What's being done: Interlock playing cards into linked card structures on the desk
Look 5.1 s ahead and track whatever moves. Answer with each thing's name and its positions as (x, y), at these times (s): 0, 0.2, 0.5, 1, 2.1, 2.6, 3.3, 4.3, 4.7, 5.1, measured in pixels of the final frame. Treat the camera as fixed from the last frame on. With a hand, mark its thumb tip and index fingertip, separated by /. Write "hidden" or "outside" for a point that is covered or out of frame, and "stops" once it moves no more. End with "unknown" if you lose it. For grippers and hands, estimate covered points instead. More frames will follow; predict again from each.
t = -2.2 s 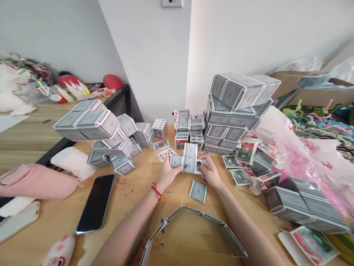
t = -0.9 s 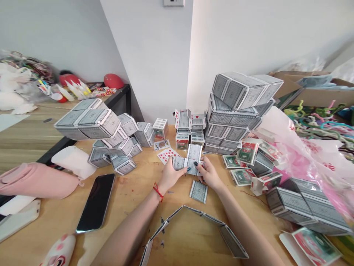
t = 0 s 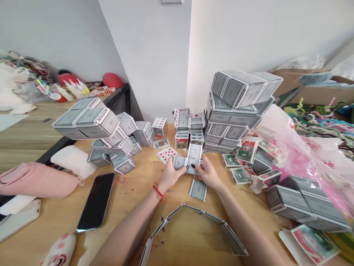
interlocked grey-backed card piece: (191, 160) (191, 160) (191, 160) (192, 159) (189, 158) (189, 160) (189, 161) (183, 167) (183, 168) (185, 171)
left hand: (187, 167)/(180, 161) (187, 167)/(180, 161) (186, 167)/(179, 162) (187, 165)/(180, 160) (187, 165)/(190, 164) (187, 166)/(189, 166) (188, 166)/(190, 168) (175, 156)/(176, 148) (177, 156)/(178, 148) (183, 160)/(184, 151)

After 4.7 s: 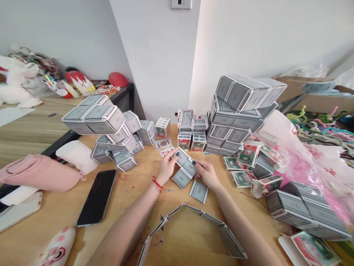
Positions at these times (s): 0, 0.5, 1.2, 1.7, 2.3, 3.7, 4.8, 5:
interlocked grey-backed card piece: (185, 168) (186, 172) (192, 168) (196, 166) (193, 172) (193, 172) (197, 172) (197, 173)
red diamonds playing card: (167, 151) (167, 151) (172, 154) (171, 151) (171, 150) (175, 152) (177, 153) (177, 153)
folded grey-backed card: (199, 192) (199, 192) (199, 192) (199, 192) (202, 193) (205, 194) (210, 194) (210, 195)
left hand: (179, 156)/(180, 148) (184, 161)/(186, 152) (175, 159)/(170, 149) (172, 156)/(168, 146) (170, 152)/(165, 149) (173, 154)/(168, 143) (175, 155)/(173, 145) (176, 156)/(173, 145)
right hand: (194, 164)/(189, 162) (193, 164)/(192, 169) (199, 161)/(197, 161) (202, 158)/(201, 160) (197, 162)/(194, 160) (196, 162)/(195, 160) (199, 161)/(197, 158) (200, 161)/(197, 159)

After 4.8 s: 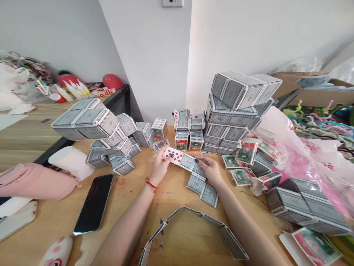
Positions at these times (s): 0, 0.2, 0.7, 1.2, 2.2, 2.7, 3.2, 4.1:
interlocked grey-backed card piece: (196, 173) (196, 173) (197, 173) (198, 173) (194, 161) (195, 160) (195, 159) (198, 160)
left hand: (173, 157)/(170, 146) (173, 158)/(170, 146) (176, 159)/(171, 147) (177, 160)/(173, 147) (171, 156)/(164, 146) (167, 159)/(165, 162) (168, 159)/(164, 165) (172, 158)/(179, 155)

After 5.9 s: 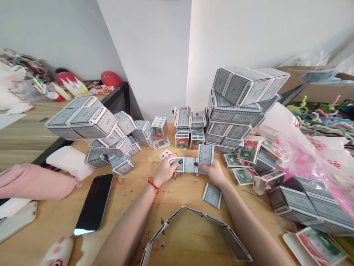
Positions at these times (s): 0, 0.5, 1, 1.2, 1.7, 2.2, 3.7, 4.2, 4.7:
left hand: (182, 162)/(179, 165) (182, 159)/(183, 166) (182, 158)/(181, 168) (182, 158)/(179, 171) (184, 158)/(178, 172) (184, 159)/(179, 172) (189, 166)/(183, 169) (189, 167)/(183, 170) (189, 167)/(187, 170)
right hand: (196, 165)/(196, 165) (196, 166)/(194, 164) (194, 166)/(193, 164) (198, 159)/(195, 161) (197, 159)/(193, 159) (200, 158)/(196, 159) (199, 156)/(195, 158) (198, 156)/(194, 157) (195, 162)/(193, 160)

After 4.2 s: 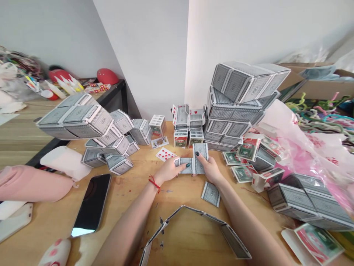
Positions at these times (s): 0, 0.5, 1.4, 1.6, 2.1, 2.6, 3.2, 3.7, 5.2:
red diamonds playing card: (178, 164) (178, 165) hidden hidden hidden hidden (180, 156) (176, 152) hidden
left hand: (188, 166)/(182, 169) (188, 166)/(186, 169) (180, 156)/(176, 168) (180, 156)/(176, 169) (179, 155)/(177, 167) (179, 156)/(178, 167) (181, 159)/(179, 158) (173, 154)/(171, 154) (179, 155)/(175, 160)
right hand: (197, 155)/(193, 156) (194, 161)/(192, 159) (194, 160)/(192, 155) (193, 159)/(192, 156) (194, 160)/(192, 156) (193, 160)/(192, 157) (199, 163)/(198, 156) (196, 161)/(200, 144) (193, 161)/(192, 160)

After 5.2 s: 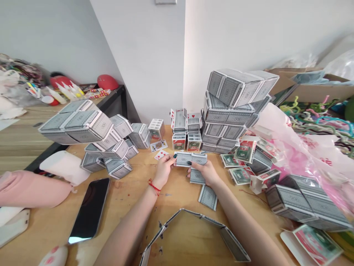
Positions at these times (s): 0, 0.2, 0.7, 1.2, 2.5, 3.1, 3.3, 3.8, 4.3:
left hand: (177, 158)/(174, 163) (177, 158)/(174, 163) (177, 157)/(174, 162) (176, 157)/(174, 163) (178, 158)/(179, 163) (181, 163)/(187, 162) (181, 162)/(185, 163) (180, 161)/(181, 162) (180, 159)/(178, 165)

